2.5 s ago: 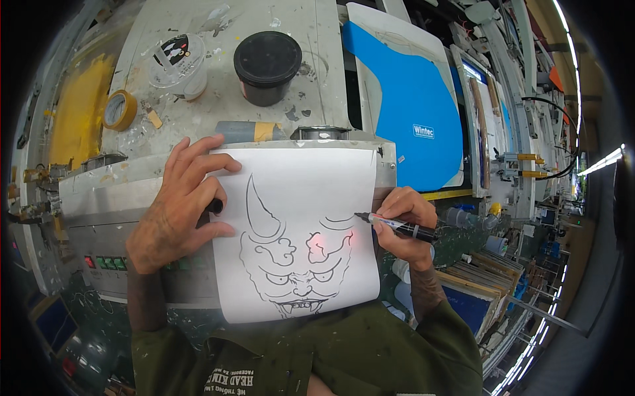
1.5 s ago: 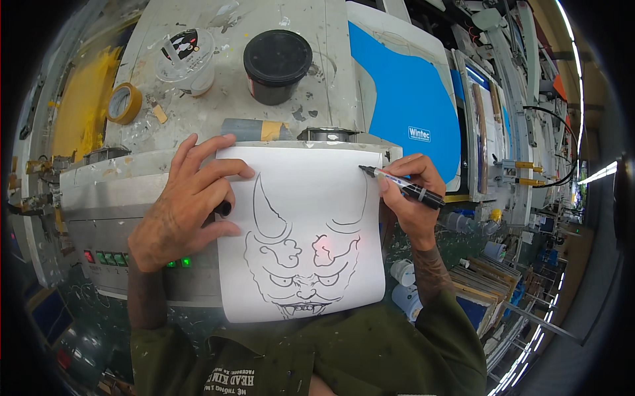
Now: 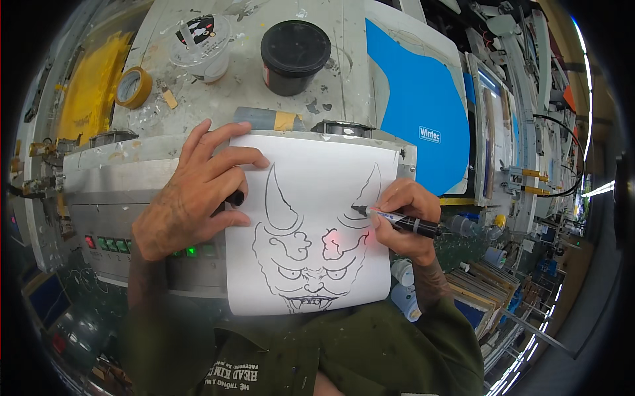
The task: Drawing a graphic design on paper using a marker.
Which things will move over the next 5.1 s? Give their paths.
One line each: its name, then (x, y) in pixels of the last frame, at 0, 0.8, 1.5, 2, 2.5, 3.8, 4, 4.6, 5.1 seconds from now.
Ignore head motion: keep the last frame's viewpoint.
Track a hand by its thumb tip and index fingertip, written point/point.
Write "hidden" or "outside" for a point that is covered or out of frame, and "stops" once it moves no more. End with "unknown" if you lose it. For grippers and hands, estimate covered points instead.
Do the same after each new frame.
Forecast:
black and white marker: (399, 220) (335, 211) (323, 194) (360, 167) (358, 147) (383, 147) (383, 144) stops
white paper with demon mask drawing: (312, 226) (302, 212) (303, 197) (306, 193) stops
black marker cap: (234, 199) (242, 171) (253, 183) (249, 186) (244, 186) (241, 188) stops
left hand: (246, 231)/(228, 202) (249, 186)/(235, 174) (259, 219)/(241, 187) (257, 221)/(239, 189) (252, 221)/(235, 188) (252, 222)/(233, 189) stops
right hand: (372, 217)/(387, 211) (315, 214)/(317, 192) (299, 200)/(305, 179) (327, 166)/(339, 150) (330, 147)/(341, 136) (355, 143)/(369, 137) (356, 141)/(369, 136) (350, 140)/(362, 133) (353, 139)/(364, 134)

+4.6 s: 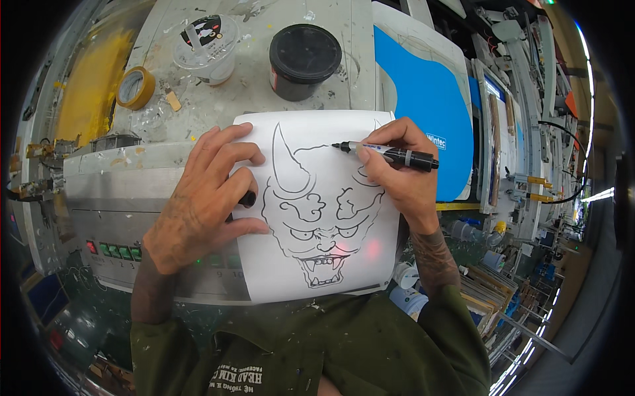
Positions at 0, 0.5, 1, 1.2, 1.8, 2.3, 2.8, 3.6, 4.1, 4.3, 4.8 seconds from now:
black and white marker: (388, 153) (389, 154) (395, 156) (401, 159) (427, 169) (424, 179) (422, 179) (411, 199) (321, 209) stops
white paper with demon mask drawing: (317, 205) (317, 205) (317, 205) (317, 205) (316, 203) (310, 203) (312, 202) (313, 198) stops
black marker cap: (247, 199) (245, 200) (244, 199) (245, 199) (242, 192) (227, 179) (230, 178) (240, 178) (247, 178) stops
left hand: (258, 233)/(239, 199) (255, 231)/(238, 200) (254, 227)/(237, 200) (254, 227)/(238, 200) (258, 224)/(236, 196) (249, 213)/(224, 187) (250, 213)/(229, 186) (256, 211)/(232, 184) (253, 218)/(233, 182) stops
right hand: (360, 151)/(372, 144) (362, 151)/(373, 145) (367, 153)/(378, 148) (374, 154)/(386, 151) (411, 159)/(418, 154) (409, 169)/(413, 164) (404, 168)/(410, 171) (381, 191)/(400, 182) (286, 208)/(293, 193) (288, 207)/(299, 192) (283, 212)/(294, 196)

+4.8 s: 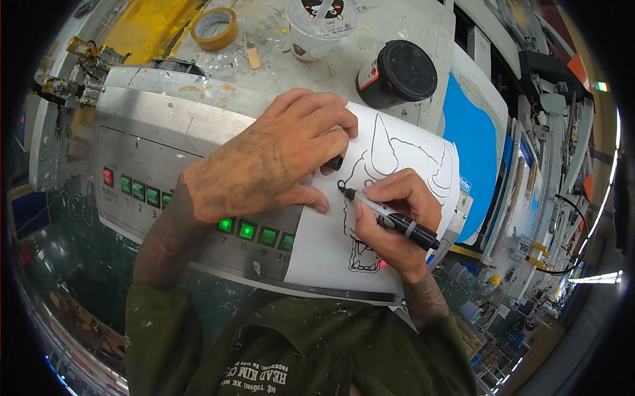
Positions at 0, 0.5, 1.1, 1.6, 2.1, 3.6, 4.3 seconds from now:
black and white marker: (391, 217) (387, 229) (387, 243) (474, 243) (446, 246) (443, 259) (447, 258)
black marker cap: (334, 162) (332, 162) (328, 163) (322, 161) (307, 158) (311, 156) (313, 156)
left hand: (318, 207)/(320, 164) (318, 208)/(318, 165) (316, 209)/(315, 165) (312, 212)/(312, 163) (305, 209)/(305, 161) stops
right hand: (354, 208)/(374, 197) (356, 221)/(372, 211) (358, 235)/(371, 228) (459, 231)/(472, 229) (432, 232)/(446, 231) (428, 243)/(442, 244) (433, 245)/(446, 244)

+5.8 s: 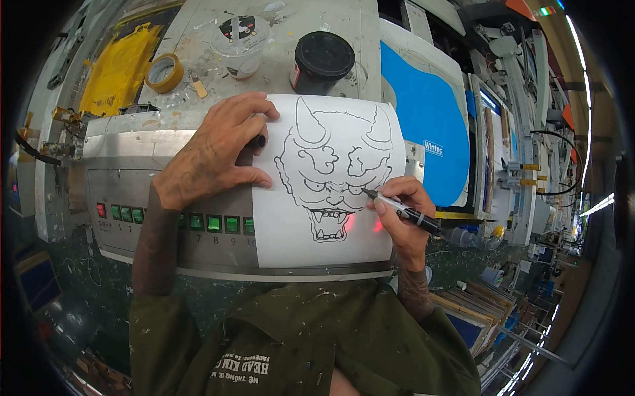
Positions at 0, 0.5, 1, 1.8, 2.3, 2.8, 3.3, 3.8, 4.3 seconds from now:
black and white marker: (402, 210) (392, 221) (390, 223) (402, 222) (397, 225) (403, 217) (369, 215) (352, 203) (355, 198)
black marker cap: (257, 142) (252, 148) (250, 151) (248, 150) (247, 149) (252, 150) (258, 150) (262, 150) (266, 150)
right hand: (374, 206)/(385, 193) (367, 213)/(380, 204) (364, 215)/(379, 205) (376, 214)/(393, 203) (374, 215)/(391, 203) (376, 209)/(392, 200) (343, 215)/(360, 197) (321, 201)/(336, 185) (322, 199)/(336, 184)

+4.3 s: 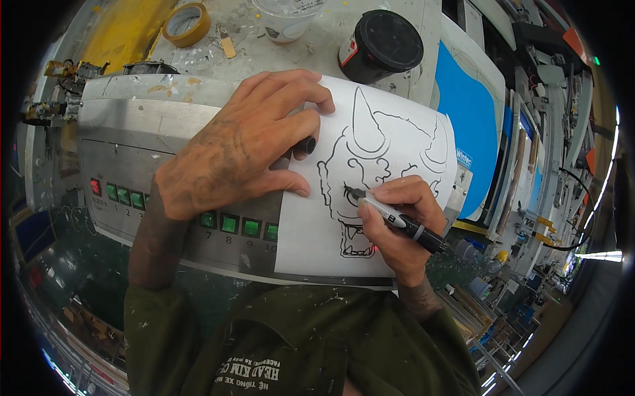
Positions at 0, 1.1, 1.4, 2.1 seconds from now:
black and white marker: (396, 219) (445, 226) (445, 219) (427, 231)
white paper with demon mask drawing: (366, 179) (366, 179) (365, 178) (356, 151)
black marker cap: (307, 145) (275, 94) (274, 74) (292, 56)
left hand: (300, 194)/(291, 147) (296, 163)/(273, 108) (302, 120)/(268, 84) (325, 85)/(295, 72)
right hand: (358, 210)/(379, 198) (437, 214)/(446, 205) (428, 210)/(437, 202) (409, 219)/(425, 213)

